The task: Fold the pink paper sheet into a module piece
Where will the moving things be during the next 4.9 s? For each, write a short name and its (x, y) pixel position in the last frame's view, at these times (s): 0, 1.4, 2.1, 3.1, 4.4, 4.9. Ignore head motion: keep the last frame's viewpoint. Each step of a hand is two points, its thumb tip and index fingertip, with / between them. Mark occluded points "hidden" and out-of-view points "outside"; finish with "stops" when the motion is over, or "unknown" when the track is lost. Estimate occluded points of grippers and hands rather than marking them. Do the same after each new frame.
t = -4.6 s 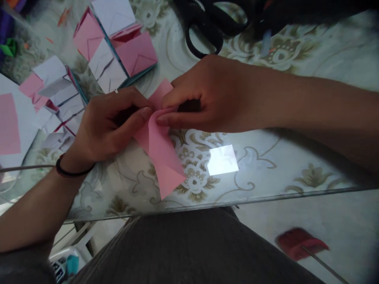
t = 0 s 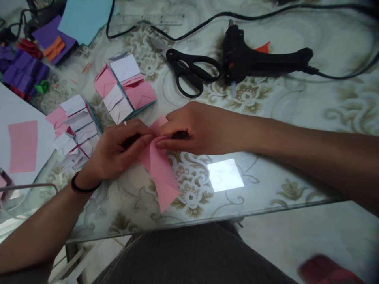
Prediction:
right hand: (154, 145)/(175, 148) (155, 144)/(173, 147) (155, 145)/(174, 147) (155, 145)/(174, 147) (157, 145)/(176, 147) (158, 144)/(184, 145)

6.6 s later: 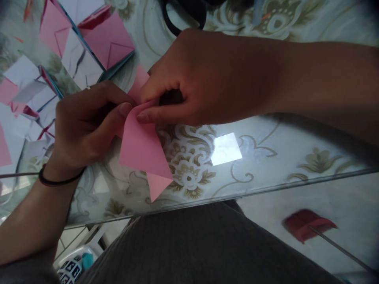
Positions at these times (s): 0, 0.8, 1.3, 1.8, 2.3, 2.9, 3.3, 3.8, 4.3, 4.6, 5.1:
left hand: (136, 108)/(133, 116) (129, 109)/(133, 116) (126, 108)/(132, 118) (127, 109)/(134, 117) (126, 109)/(132, 117) (127, 109)/(133, 116) stops
right hand: (137, 118)/(171, 118) (136, 118)/(165, 120) (132, 118)/(163, 120) (133, 118)/(165, 120) (132, 118)/(163, 121) (133, 118)/(162, 120) (134, 118)/(161, 119) (134, 120)/(165, 120) stops

